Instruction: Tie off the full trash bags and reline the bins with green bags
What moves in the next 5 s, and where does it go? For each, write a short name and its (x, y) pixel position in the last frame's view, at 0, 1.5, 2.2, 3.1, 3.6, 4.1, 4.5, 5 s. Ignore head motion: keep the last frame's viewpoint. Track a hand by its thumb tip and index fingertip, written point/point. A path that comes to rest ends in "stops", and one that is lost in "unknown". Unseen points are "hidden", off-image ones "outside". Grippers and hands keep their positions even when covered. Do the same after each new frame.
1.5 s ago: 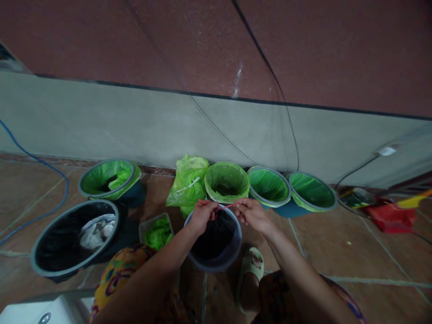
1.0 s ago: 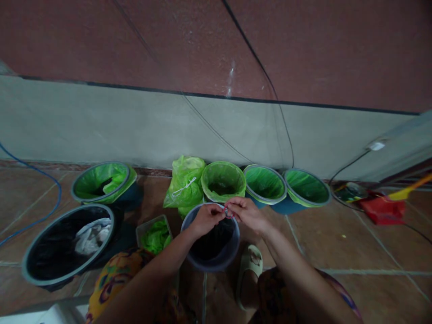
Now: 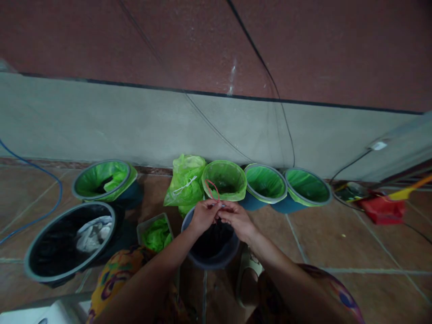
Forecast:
black trash bag with red drawstring: (213, 240) (211, 239) (215, 237) (214, 237) (211, 241) (210, 244) (199, 240) (141, 203)
left hand: (222, 203)/(222, 209) (220, 212)/(220, 211) (221, 213)/(223, 216) (206, 232)/(210, 222) (215, 237)/(217, 234) (217, 223)/(220, 227) (184, 211)/(180, 196) (130, 213)/(141, 213)
right hand: (217, 213)/(216, 206) (220, 215)/(221, 214) unknown

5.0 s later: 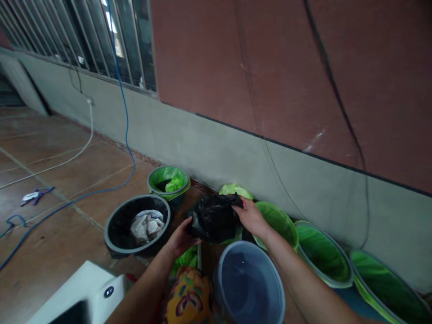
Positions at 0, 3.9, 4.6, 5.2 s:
black trash bag with red drawstring: (215, 219) (207, 204) stops
green bin liner bag: (186, 260) (286, 237) (291, 257) (296, 266)
left hand: (191, 220)/(197, 224) (227, 236)/(228, 230) (272, 238)/(273, 234) (265, 229)/(259, 229)
right hand: (230, 205)/(227, 205) (295, 207)/(298, 215) (335, 283)/(334, 252) (369, 276)/(353, 271)

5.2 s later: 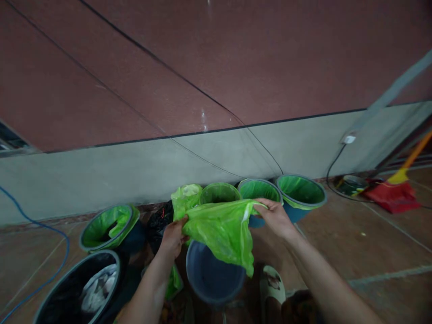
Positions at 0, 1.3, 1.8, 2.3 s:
green bin liner bag: (221, 229) (216, 216) (227, 244) (235, 278)
left hand: (190, 218)/(188, 221) (163, 215)/(167, 220) (193, 241)/(190, 233) (215, 254)/(215, 254)
right hand: (252, 205)/(249, 207) (265, 198)/(265, 198) (251, 209)/(245, 200) (202, 274)/(191, 266)

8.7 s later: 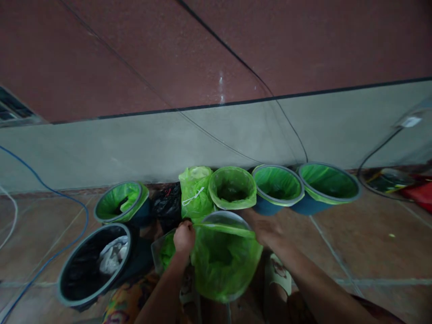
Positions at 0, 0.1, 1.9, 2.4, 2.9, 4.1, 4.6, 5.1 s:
left hand: (190, 228)/(193, 228) (195, 226)/(197, 226) (205, 227)/(204, 227) (205, 228)/(206, 227) (187, 231)/(190, 227) (193, 237)/(196, 233) (209, 230)/(203, 216) (219, 222)/(220, 219)

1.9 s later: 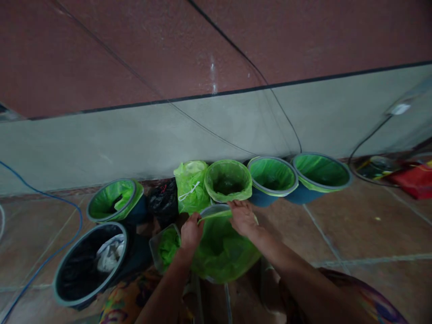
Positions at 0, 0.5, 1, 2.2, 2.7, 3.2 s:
left hand: (202, 222)/(201, 222) (202, 223)/(203, 222) (184, 227)/(187, 223) (190, 232)/(193, 228) (206, 224)/(199, 211) (216, 215)/(216, 213)

